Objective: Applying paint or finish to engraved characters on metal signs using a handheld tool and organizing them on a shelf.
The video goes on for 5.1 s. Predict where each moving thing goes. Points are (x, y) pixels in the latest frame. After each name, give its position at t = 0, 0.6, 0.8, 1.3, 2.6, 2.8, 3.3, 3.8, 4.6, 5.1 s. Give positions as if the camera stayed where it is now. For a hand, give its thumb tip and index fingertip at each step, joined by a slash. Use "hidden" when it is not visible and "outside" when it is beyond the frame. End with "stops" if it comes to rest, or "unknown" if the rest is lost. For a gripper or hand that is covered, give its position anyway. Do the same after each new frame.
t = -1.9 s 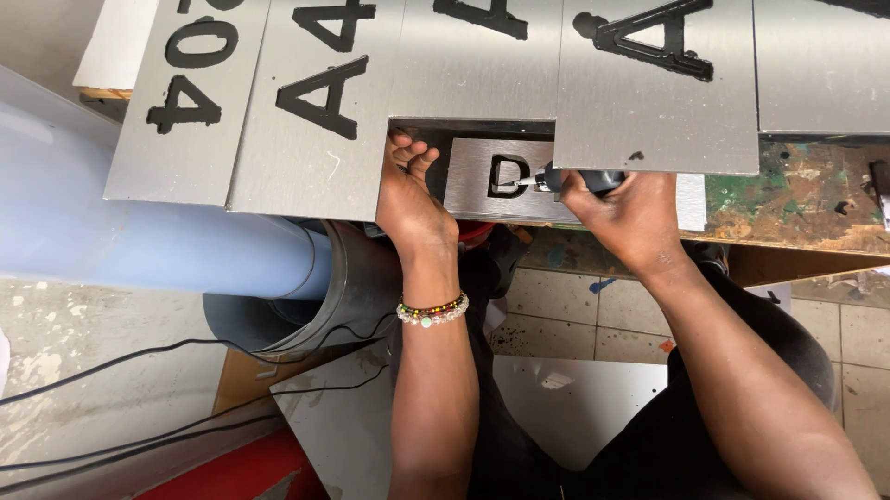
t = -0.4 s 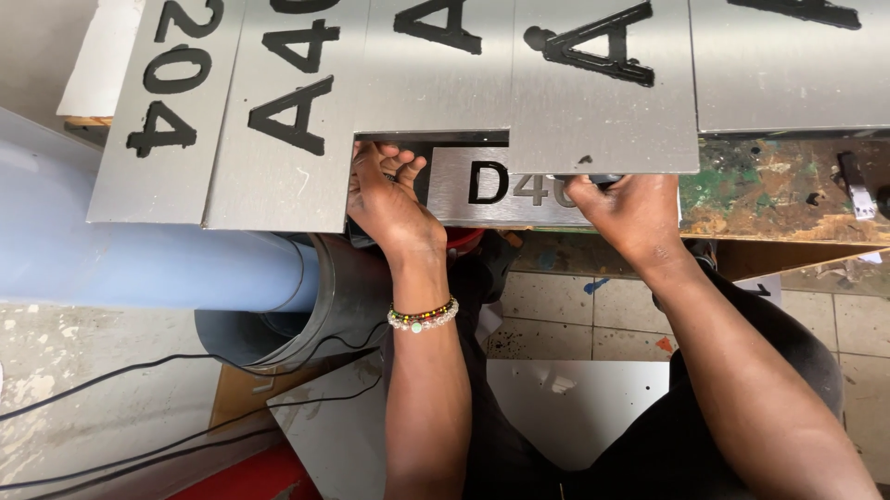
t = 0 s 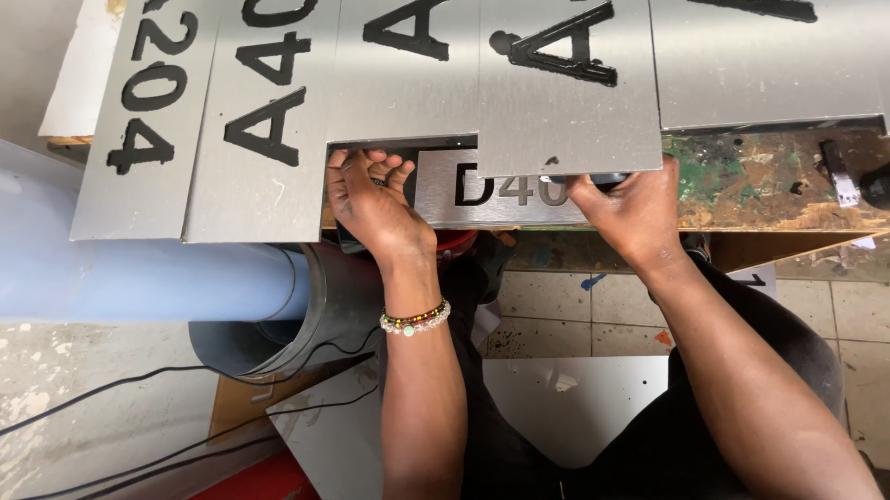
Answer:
dark squeeze bottle with needle nozzle: (602, 178) (602, 183) (619, 179) (632, 177) (613, 202) (613, 202) (599, 191) (617, 182) (648, 174) (654, 162)
left hand: (357, 157)/(350, 144) (358, 155)/(349, 141) (360, 155)/(352, 144) (362, 158)/(353, 144) (369, 158)/(360, 141) (369, 159)/(359, 141) (372, 159)/(359, 137) (368, 157)/(358, 139) (377, 156)/(369, 141) (375, 157)/(366, 140)
right hand: (585, 189)/(593, 188) (591, 184)/(610, 186) (599, 175)/(618, 176) (617, 178)/(634, 175) (595, 196)/(623, 199) (591, 197)/(621, 200) (583, 188)/(606, 196) (599, 183)/(616, 175) (618, 173)/(636, 164) (633, 158)/(660, 171)

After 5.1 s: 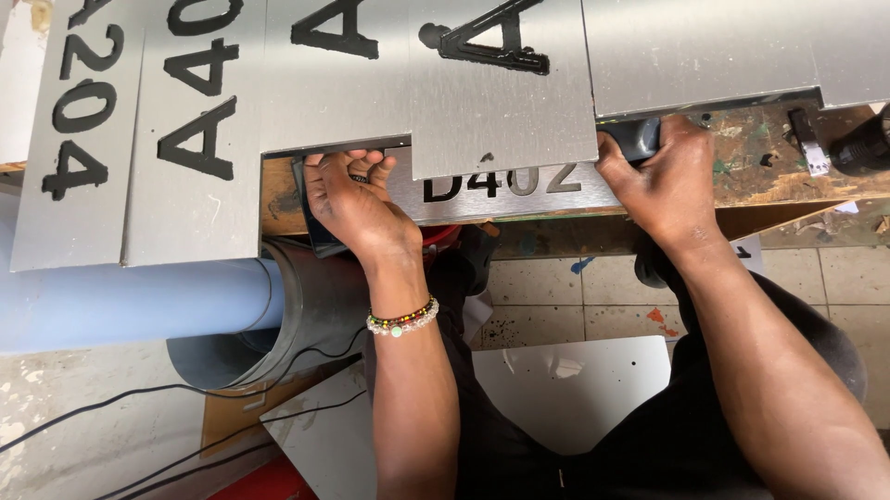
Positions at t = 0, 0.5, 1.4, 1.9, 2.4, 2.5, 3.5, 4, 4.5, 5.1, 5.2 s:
dark squeeze bottle with needle nozzle: (629, 142) (640, 145) (634, 173) (619, 157) (617, 162) (619, 164) (680, 134) (693, 133) (700, 142) (676, 164) (675, 167)
left hand: (341, 157)/(330, 141) (340, 159)/(336, 163) (345, 158)/(341, 162) (341, 159)/(337, 163) (339, 160)/(325, 138) (338, 158)/(324, 137) (348, 158)/(346, 162) stops
right hand: (607, 139)/(635, 151) (616, 144)/(647, 154) (615, 173)/(624, 158) (602, 160)/(621, 172) (599, 161)/(607, 149) (595, 163)/(608, 152) (657, 124)/(680, 144) (674, 121)/(709, 151) (681, 135)/(696, 134) (656, 159)/(667, 154) (656, 162)/(667, 156)

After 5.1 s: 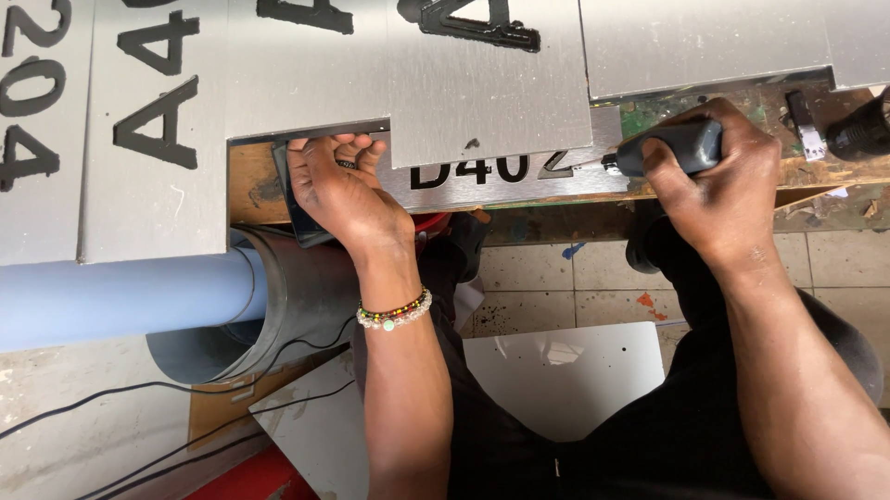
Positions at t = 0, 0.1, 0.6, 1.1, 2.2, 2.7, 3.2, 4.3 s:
dark squeeze bottle with needle nozzle: (674, 149) (673, 151) (700, 149) (704, 151) (691, 139) (709, 124) (736, 119) (704, 100)
left hand: (331, 145)/(326, 148) (330, 145)/(326, 147) (331, 144)/(329, 148) (329, 143)/(331, 150) (318, 142)/(317, 142) (310, 143)/(308, 144) (439, 155)/(395, 117) (455, 206)/(406, 120)
right hand: (654, 143)/(666, 138) (654, 146)/(665, 141) (680, 145)/(691, 139) (684, 145)/(694, 143) (668, 135)/(677, 132) (688, 116)/(694, 131) (737, 115)/(725, 129) (679, 84)/(687, 107)

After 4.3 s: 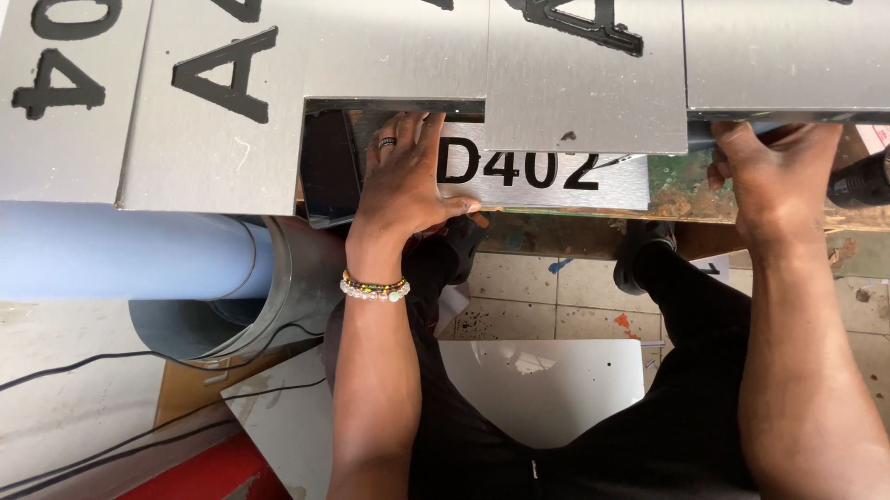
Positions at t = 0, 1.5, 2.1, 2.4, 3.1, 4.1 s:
dark squeeze bottle with needle nozzle: (737, 133) (740, 135) (760, 129) (747, 128) (746, 128) (671, 147)
right hand: (715, 115)/(720, 138) (702, 120)/(713, 156) (708, 131)/(710, 161) (702, 123)/(718, 133) (704, 125)/(719, 125) (671, 147)/(695, 174)

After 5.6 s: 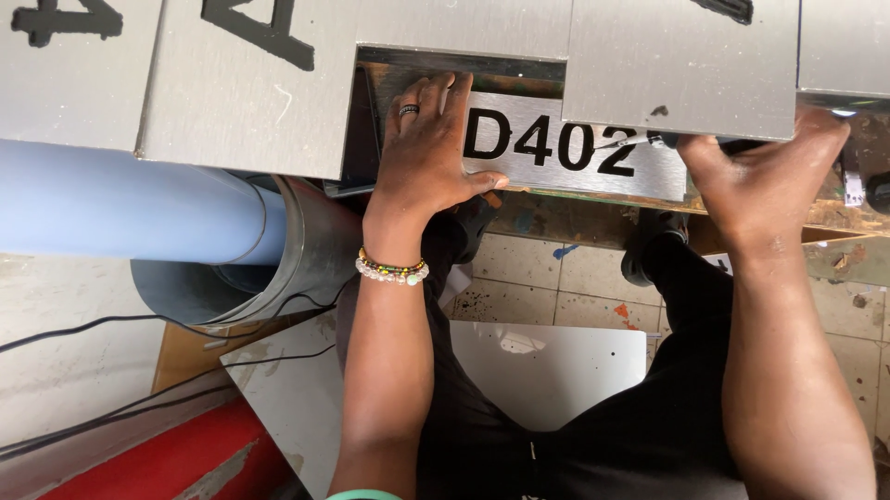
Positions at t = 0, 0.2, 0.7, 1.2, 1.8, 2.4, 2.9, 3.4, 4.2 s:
dark squeeze bottle with needle nozzle: (722, 142) (716, 144) (729, 144) (665, 137) (679, 138) (676, 137) (657, 141) (656, 140) (826, 202)
left hand: (502, 180)/(467, 78) (502, 180)/(466, 78) (499, 177)/(460, 75) (497, 177)/(457, 76) (495, 174)/(453, 75) (496, 174)/(454, 75) (490, 174)/(448, 74) (465, 147)/(414, 69) (471, 193)/(465, 80)
right hand: (707, 124)/(727, 140) (698, 128)/(715, 151) (698, 133)/(704, 153) (649, 133)/(674, 163) (651, 133)/(671, 176) (648, 124)/(662, 159) (644, 122)/(665, 188) (640, 130)/(630, 172) (773, 197)/(776, 189)

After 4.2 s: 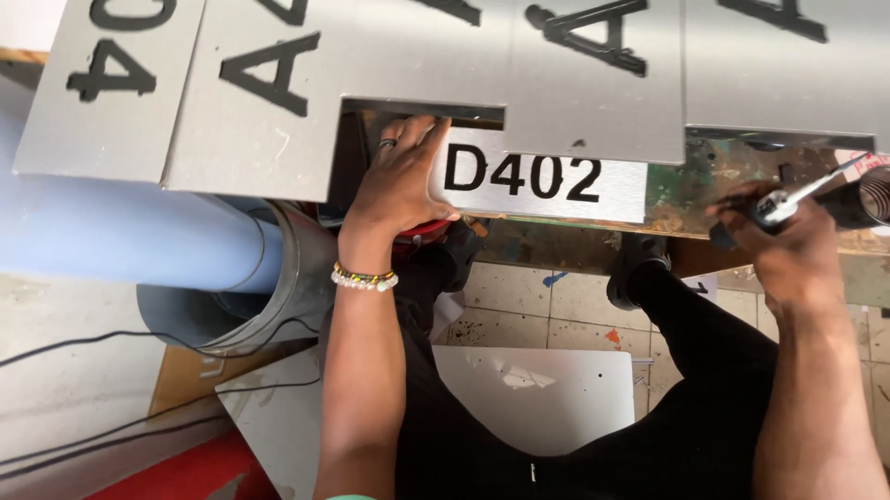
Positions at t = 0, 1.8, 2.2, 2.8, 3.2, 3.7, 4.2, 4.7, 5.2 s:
dark squeeze bottle with needle nozzle: (758, 217) (730, 196) stops
metal sign engraved D402: (528, 175) (612, 341) outside outside outside outside outside outside outside
left hand: (455, 219)/(446, 121) (515, 332)/(543, 190) (518, 298)/(514, 179) (485, 219)/(471, 137) (479, 204)/(459, 124) (474, 210)/(455, 131) (470, 207)/(449, 131) (463, 212)/(442, 138) (461, 217)/(439, 141)
right hand: (721, 216)/(723, 209) (800, 396)/(744, 396) unknown

